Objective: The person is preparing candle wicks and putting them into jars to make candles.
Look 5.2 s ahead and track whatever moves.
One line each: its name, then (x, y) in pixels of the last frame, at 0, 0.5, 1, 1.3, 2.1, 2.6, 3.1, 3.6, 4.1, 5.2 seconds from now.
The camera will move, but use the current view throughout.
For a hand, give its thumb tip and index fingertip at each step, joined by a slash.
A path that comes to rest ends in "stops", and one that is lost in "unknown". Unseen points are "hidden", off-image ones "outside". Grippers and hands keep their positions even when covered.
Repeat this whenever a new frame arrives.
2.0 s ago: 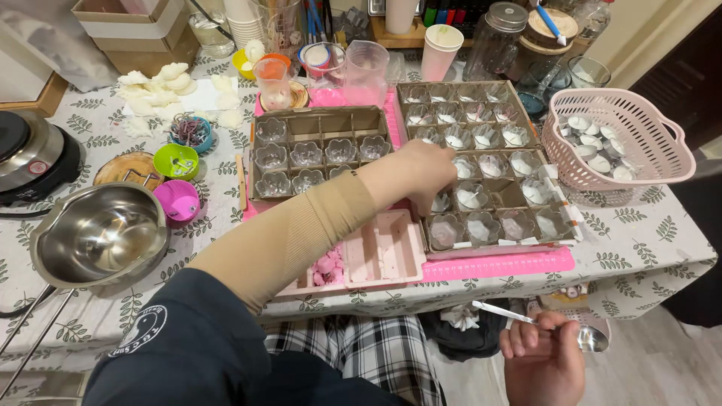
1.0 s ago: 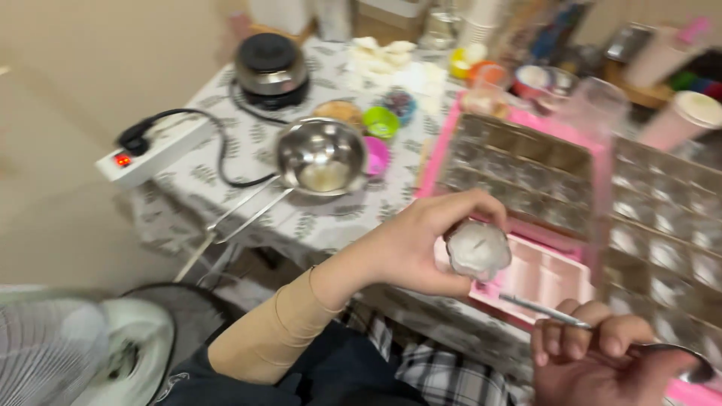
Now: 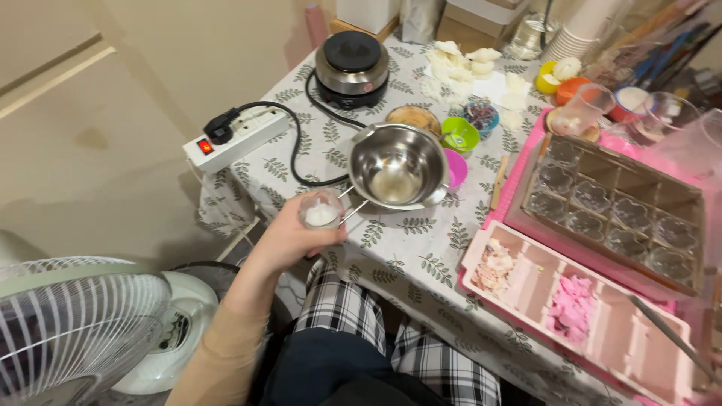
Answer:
flower-shaped glass candle cup: (322, 212) (318, 249) (310, 268) (304, 274) (194, 274) (264, 304) (489, 340) (470, 343) (477, 324) (571, 284)
metal spoon: (629, 313) (654, 347) (616, 325) (633, 330) (510, 258) (555, 265) outside outside outside (692, 364)
steel melting pot with wire handle: (397, 166) (404, 187) (403, 203) (400, 208) (310, 156) (396, 198) (597, 302) (580, 304) (591, 314) (601, 342)
pink divided tray with wax bits: (578, 310) (573, 308) (576, 317) (590, 316) (453, 240) (438, 231) (426, 220) stops
left hand: (342, 237)/(339, 220) (339, 277)/(341, 253) (335, 297)/(333, 273) (332, 304)/(329, 278) (245, 298)/(236, 259) (299, 337)/(301, 294) (506, 384)/(509, 346) (490, 388)/(492, 352) (491, 375)/(496, 340) (592, 336)/(597, 275)

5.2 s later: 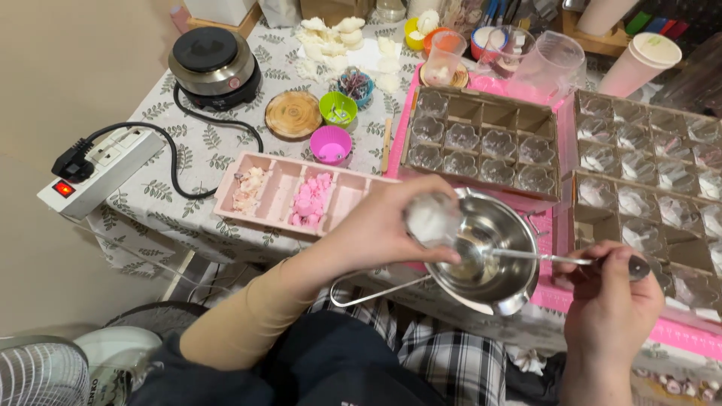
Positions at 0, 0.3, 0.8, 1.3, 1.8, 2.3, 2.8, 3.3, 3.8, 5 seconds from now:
flower-shaped glass candle cup: (432, 220) (458, 191) (480, 159) (488, 214) (479, 248) (475, 252) (468, 251) (470, 237) (472, 223) (457, 239)
metal spoon: (570, 261) (539, 258) (538, 245) (631, 223) (547, 257) (523, 260) (522, 255) (518, 237) (528, 236) (510, 245)
left hand: (455, 261)/(452, 206) (473, 234)/(478, 185) (508, 203)/(500, 148) (510, 241)/(498, 194) (495, 276)/(491, 230) (491, 279)/(484, 232) (486, 284)/(484, 237) (481, 278)/(483, 223) (496, 254)/(476, 203) (474, 271)/(473, 221)
right hand: (622, 252)/(598, 262) (597, 238)/(572, 248) (584, 236)/(563, 234) (655, 235)/(635, 222) (564, 270)/(571, 276) (542, 268)/(556, 276) (546, 259)/(540, 263) (544, 247)/(550, 255) (551, 253)/(566, 259) (532, 260)/(525, 260)

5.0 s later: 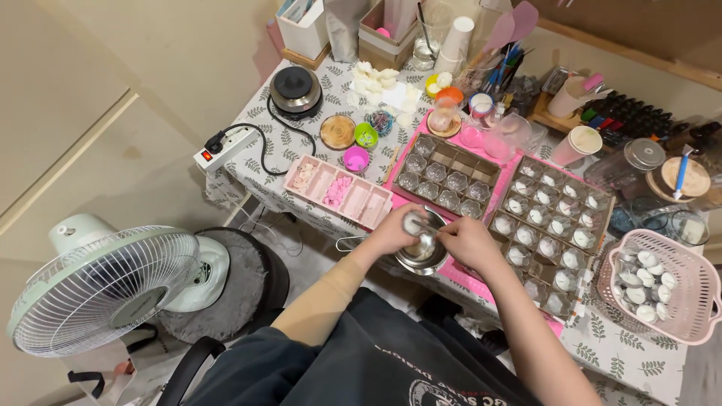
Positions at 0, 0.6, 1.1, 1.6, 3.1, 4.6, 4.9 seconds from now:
flower-shaped glass candle cup: (414, 223) (423, 229) (416, 224) (423, 226) (435, 223) (434, 227) (435, 230)
metal spoon: (434, 230) (437, 239) (434, 238) (442, 239) (447, 231) (449, 232) (446, 237)
left hand: (419, 240)/(424, 216) (428, 242)/(433, 223) (423, 239)/(426, 217) (435, 241)/(426, 212) (441, 240)/(444, 217) (440, 244)/(444, 223) (438, 246)/(445, 224)
right hand: (440, 238)/(441, 239) (448, 247)/(449, 248) (442, 245)/(439, 249) (453, 249)/(451, 252) (451, 251)/(454, 252) (452, 239)/(453, 235) (456, 248)/(450, 247)

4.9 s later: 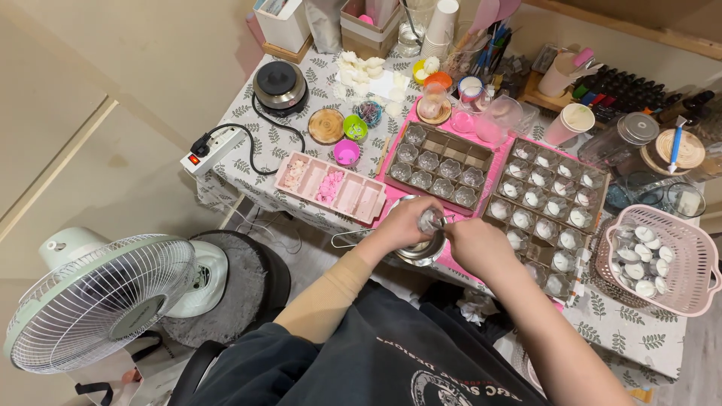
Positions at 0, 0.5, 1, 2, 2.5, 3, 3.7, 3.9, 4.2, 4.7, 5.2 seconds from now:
metal spoon: (441, 227) (446, 230) (450, 230) (440, 230) (437, 235) (446, 228) (443, 228) (435, 233) (430, 236) stops
right hand: (452, 237)/(446, 236) (459, 244)/(453, 238) (458, 239)/(455, 228) (449, 238)/(445, 244) (447, 243)/(444, 244) (455, 240)/(455, 241) (451, 253)/(447, 245) (451, 258)/(438, 230) (437, 263)/(429, 241) stops

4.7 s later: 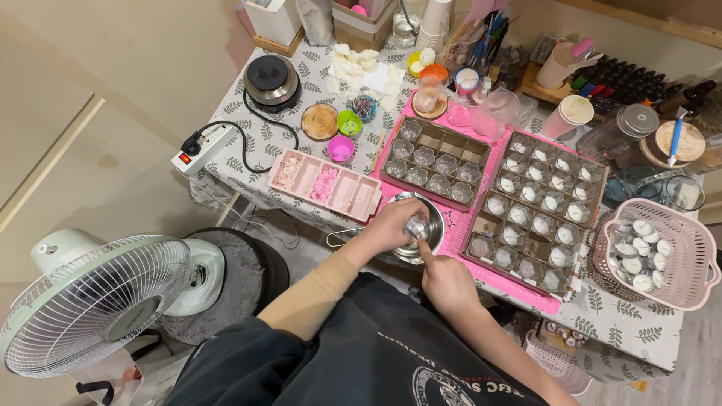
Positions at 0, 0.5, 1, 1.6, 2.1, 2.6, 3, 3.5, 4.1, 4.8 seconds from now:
right hand: (431, 268)/(422, 241) (431, 262)/(423, 236) (443, 261)/(432, 235) (440, 258)/(426, 233) (437, 240)/(429, 228) (432, 238)/(421, 231) (439, 252)/(423, 226) (446, 244)/(446, 240) (437, 240)/(439, 249) (434, 235)/(427, 245)

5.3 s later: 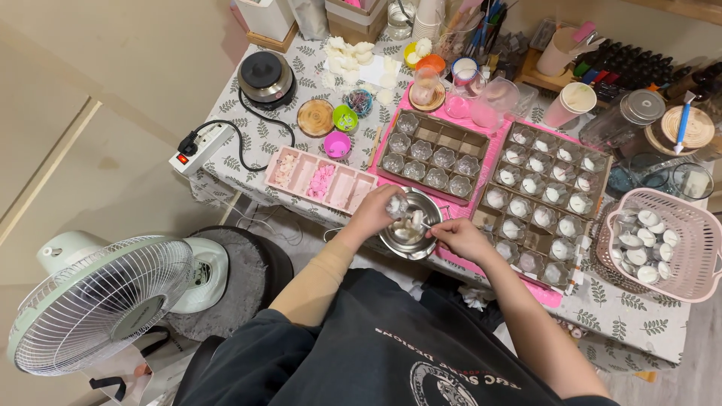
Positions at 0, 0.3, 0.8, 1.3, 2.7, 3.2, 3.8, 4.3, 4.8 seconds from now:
flower-shaped glass candle cup: (398, 205) (393, 202) (408, 214) (409, 214) (409, 219) (407, 214) (403, 209) (392, 200) (392, 204)
metal spoon: (428, 228) (431, 224) (424, 224) (425, 227) (426, 211) (425, 221) (421, 217) (429, 218) (423, 226)
left hand: (399, 217)/(403, 196) (401, 213)/(399, 192) (401, 223)/(408, 204) (404, 224)/(407, 201) (405, 227)/(418, 208) (407, 227)/(415, 207) (412, 217)/(411, 200) (397, 213)/(400, 190) (398, 215)/(399, 193)
right hand: (434, 231)/(428, 238) (434, 231)/(435, 232) (427, 229)/(431, 232) (426, 230)/(432, 234) (443, 220)/(438, 219) (429, 226)/(428, 228) (427, 224)/(421, 225) (439, 228)/(436, 221) (431, 241)/(428, 229)

